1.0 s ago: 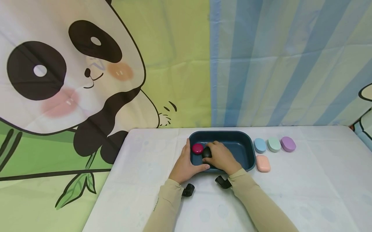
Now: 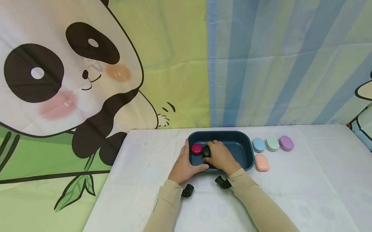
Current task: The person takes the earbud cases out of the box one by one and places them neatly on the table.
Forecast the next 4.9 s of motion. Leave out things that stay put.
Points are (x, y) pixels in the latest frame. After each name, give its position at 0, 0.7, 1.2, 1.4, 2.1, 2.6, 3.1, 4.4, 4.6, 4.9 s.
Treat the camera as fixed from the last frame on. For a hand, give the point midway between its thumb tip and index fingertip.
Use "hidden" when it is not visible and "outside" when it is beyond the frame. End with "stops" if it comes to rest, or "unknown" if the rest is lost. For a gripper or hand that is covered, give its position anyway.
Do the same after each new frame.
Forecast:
black oval earbud case: (207, 151) (217, 151) (227, 151) (232, 151) (251, 155) (264, 157) (273, 159) (277, 160) stops
right hand: (203, 152) (214, 151) (224, 151) (228, 152) (249, 154) (259, 156) (270, 159) (265, 153) (257, 150) (245, 151)

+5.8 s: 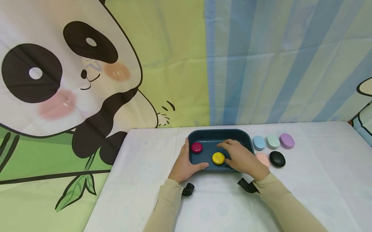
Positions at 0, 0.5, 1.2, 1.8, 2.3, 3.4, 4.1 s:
yellow round earbud case: (219, 158) (219, 158) (217, 158) (224, 153) (236, 149) (268, 149) (286, 152)
right hand: (220, 154) (215, 158) (214, 159) (220, 155) (231, 151) (265, 150) (283, 153)

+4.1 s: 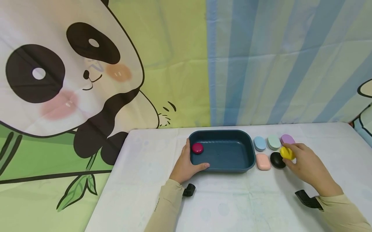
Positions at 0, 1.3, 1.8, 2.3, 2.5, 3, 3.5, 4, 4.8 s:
yellow round earbud case: (287, 153) (292, 159) stops
right hand: (284, 154) (283, 154) (258, 145) (236, 145) (228, 147) (212, 149) (201, 151) (196, 153) (201, 150)

